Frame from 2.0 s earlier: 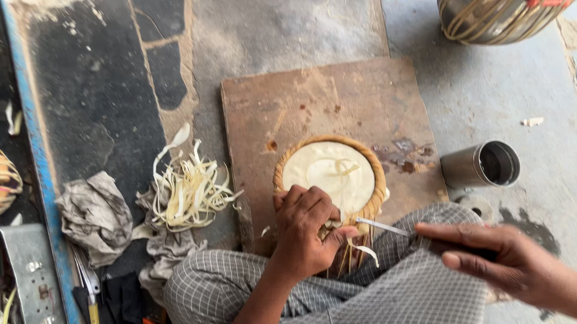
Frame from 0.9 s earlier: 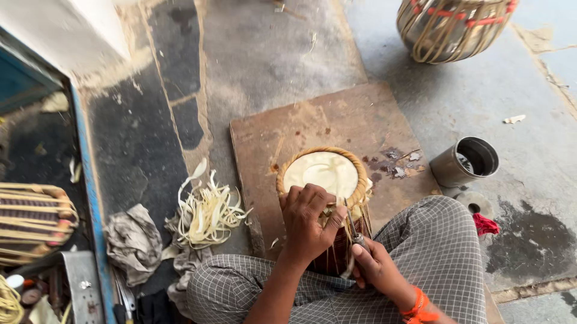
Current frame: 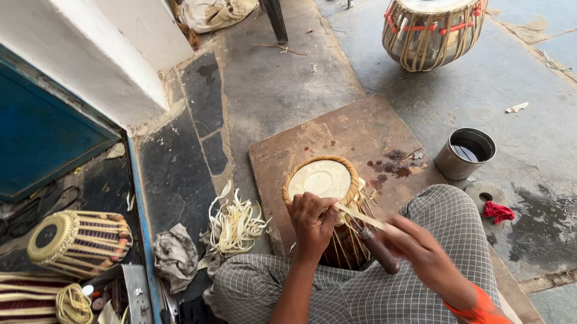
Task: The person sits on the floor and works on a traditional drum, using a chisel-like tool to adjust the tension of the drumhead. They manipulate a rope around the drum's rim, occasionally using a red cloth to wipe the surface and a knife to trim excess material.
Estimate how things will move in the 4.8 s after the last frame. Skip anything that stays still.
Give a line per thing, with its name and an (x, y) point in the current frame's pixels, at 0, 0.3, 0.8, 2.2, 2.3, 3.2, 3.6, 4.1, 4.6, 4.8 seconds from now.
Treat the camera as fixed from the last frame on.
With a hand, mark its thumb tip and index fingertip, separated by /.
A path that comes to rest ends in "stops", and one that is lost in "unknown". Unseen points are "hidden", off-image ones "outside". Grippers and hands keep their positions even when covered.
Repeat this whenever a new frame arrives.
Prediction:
wooden tabla drum with cream head and braided rim: (328, 203) (333, 206) (336, 201) (331, 200) (331, 200) (326, 200) (325, 198) (326, 195) (341, 195) (331, 210)
chisel-like awl with dark wooden handle: (372, 244) (372, 244) (372, 244) (366, 241) (364, 239) (362, 241) (360, 236) (367, 245) (377, 239) hidden
pale rawhide lacing strip: (361, 217) (364, 215) (334, 197) (327, 190) (326, 190) (333, 185) (330, 184) (334, 192) (376, 217) (346, 223)
left hand: (338, 206)/(336, 201) (331, 195)/(321, 193) (352, 207)/(340, 196) (336, 195)/(327, 200) (336, 195)/(327, 200) (343, 197)/(333, 201) (339, 195)/(331, 199) (342, 198)/(332, 201) (357, 199)/(349, 194) (327, 182)/(324, 180)
right hand: (391, 226)/(383, 240) (388, 233)/(386, 232) (346, 206)/(340, 189) (360, 246)/(350, 240) (360, 246)/(351, 239) (357, 247)/(346, 237) (354, 232)/(358, 211) (349, 196)/(353, 192) (371, 250)/(371, 229) (388, 289)/(384, 269)

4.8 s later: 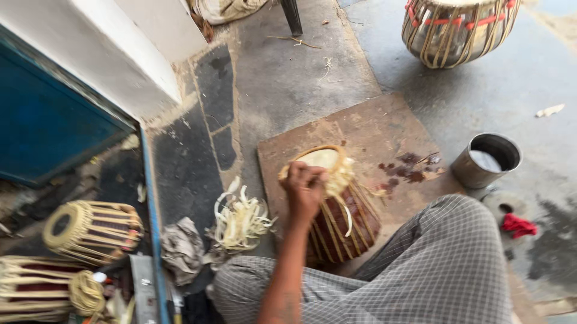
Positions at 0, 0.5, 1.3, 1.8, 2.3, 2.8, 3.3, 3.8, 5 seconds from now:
wooden tabla drum with cream head and braided rim: (332, 202) (337, 194) (337, 190) (333, 181) (334, 181) (331, 177) (331, 181) (332, 188) (331, 191)
pale rawhide lacing strip: (347, 216) (349, 196) (351, 199) (352, 197) (350, 200) (368, 207) (355, 203) (349, 206) (362, 238)
left hand: (327, 173)/(325, 171) (341, 200)/(340, 189) (348, 201)/(338, 187) (352, 199)/(350, 189) (353, 201)/(345, 191) (351, 201)/(343, 189) (351, 202)/(344, 190) (348, 202)/(343, 198) (349, 221)/(335, 201)
right hand: (392, 285)/(388, 263) (358, 204)/(364, 201) (357, 204)/(369, 193) (358, 211)/(370, 209) (350, 210)/(363, 204) (367, 207)/(378, 204) (358, 218)/(365, 212) (354, 223)/(361, 217) (350, 189)/(363, 191)

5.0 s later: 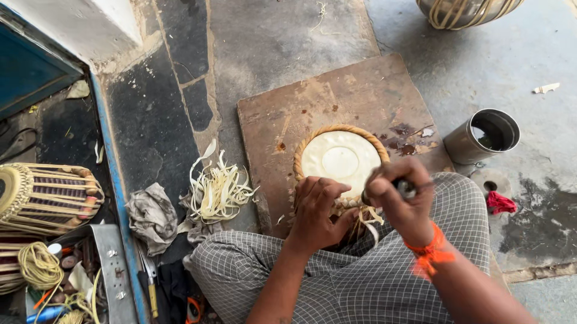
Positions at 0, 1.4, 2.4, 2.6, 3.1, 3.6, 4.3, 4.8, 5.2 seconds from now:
wooden tabla drum with cream head and braided rim: (341, 178) (331, 200) (346, 173) (346, 165) (339, 163) (334, 175) (327, 173) (323, 181) (324, 191)
chisel-like awl with dark wooden handle: (397, 189) (477, 171) (437, 183) (426, 186) (382, 167) (365, 177) (305, 154) (321, 169) (332, 179)
left hand: (357, 211)/(346, 189) (308, 180)/(317, 150) (306, 192)/(314, 170) (319, 198)/(326, 172) (313, 199)/(325, 176) (323, 211)/(329, 185) (316, 200)/(320, 184) (314, 197)/(316, 182) (317, 195)/(320, 183)
right hand: (374, 182)/(385, 183) (473, 192)/(493, 174) (434, 151)/(425, 147) (423, 146)/(413, 145) (411, 139)/(403, 143) (363, 146)/(376, 147) (319, 133)/(319, 147) (317, 128)/(308, 141) (314, 133)/(309, 149)

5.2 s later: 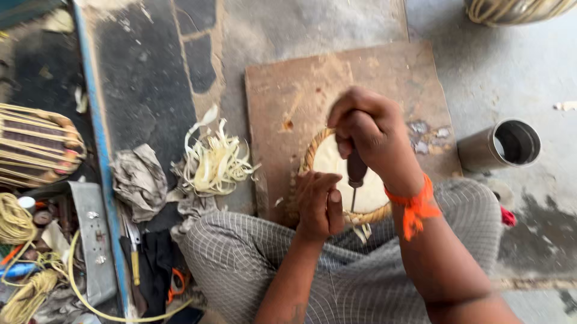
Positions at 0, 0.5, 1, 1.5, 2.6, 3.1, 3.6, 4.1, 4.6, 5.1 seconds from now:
wooden tabla drum with cream head and braided rim: (335, 176) (338, 173) (349, 168) (359, 169) (352, 165) stops
chisel-like awl with dark wooden handle: (356, 171) (358, 174) (360, 201) (387, 203) (353, 172) stops
pale rawhide lacing strip: (361, 233) (361, 233) (361, 233) (361, 233) (348, 233) (353, 251) (349, 238) (354, 237) stops
left hand: (337, 187)/(341, 174) (336, 194)/(343, 180) (333, 185)/(337, 175) (346, 185)/(350, 175) (352, 238)/(354, 240) (352, 243)/(357, 232) (349, 229)/(349, 227) (358, 226)/(357, 228) (364, 230)/(360, 229) (360, 229)/(362, 227)
right hand: (350, 119)/(342, 138) (354, 122)/(345, 141) (386, 158)/(364, 163) (406, 160)/(423, 174) (347, 268)/(355, 267) (377, 263)/(374, 254) (389, 251)/(389, 240) (382, 258)/(381, 248) (381, 253)/(380, 241) (377, 248)/(380, 232)

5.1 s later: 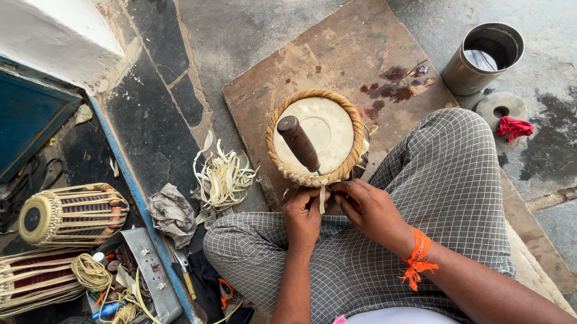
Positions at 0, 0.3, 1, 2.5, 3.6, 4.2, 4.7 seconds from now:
wooden tabla drum with cream head and braided rim: (317, 144) (317, 144) (317, 144) (305, 154) (327, 153) (320, 153) (320, 154)
chisel-like awl with dark wooden handle: (299, 146) (299, 146) (299, 146) (298, 132) (364, 272) (377, 288) (377, 288)
pale rawhide lacing strip: (323, 199) (322, 199) (326, 196) hidden (325, 186) (337, 177) (353, 186)
left hand: (325, 192)/(326, 190) (325, 191)/(327, 187) (320, 192)/(320, 184) (332, 190)/(334, 178) (336, 196)/(330, 185) (343, 195)/(318, 182) (337, 190)/(317, 183)
right hand: (337, 202)/(335, 188) (333, 198)/(335, 189) (337, 187)/(345, 179) (277, 97)/(262, 103) (370, 278)/(364, 276) (340, 173)/(332, 173) (328, 186)/(329, 177)

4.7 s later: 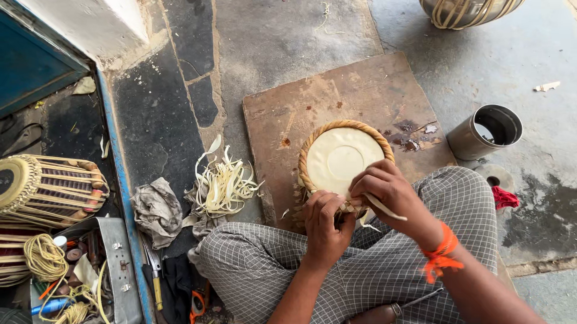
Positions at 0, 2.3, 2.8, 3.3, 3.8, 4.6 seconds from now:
wooden tabla drum with cream head and braided rim: (344, 171) (330, 149) (317, 144) (316, 146) (314, 145) (326, 154)
chisel-like awl with dark wooden handle: (391, 311) hidden (332, 125) (296, 131) (291, 122) (278, 102)
pale rawhide lacing strip: (379, 205) (358, 170) (348, 168) hidden hidden hidden
left hand: (355, 208)/(342, 197) (346, 179)/(340, 176) (340, 177)/(335, 171) (339, 176)/(336, 174) (341, 179)/(339, 175) (347, 162)/(339, 165)

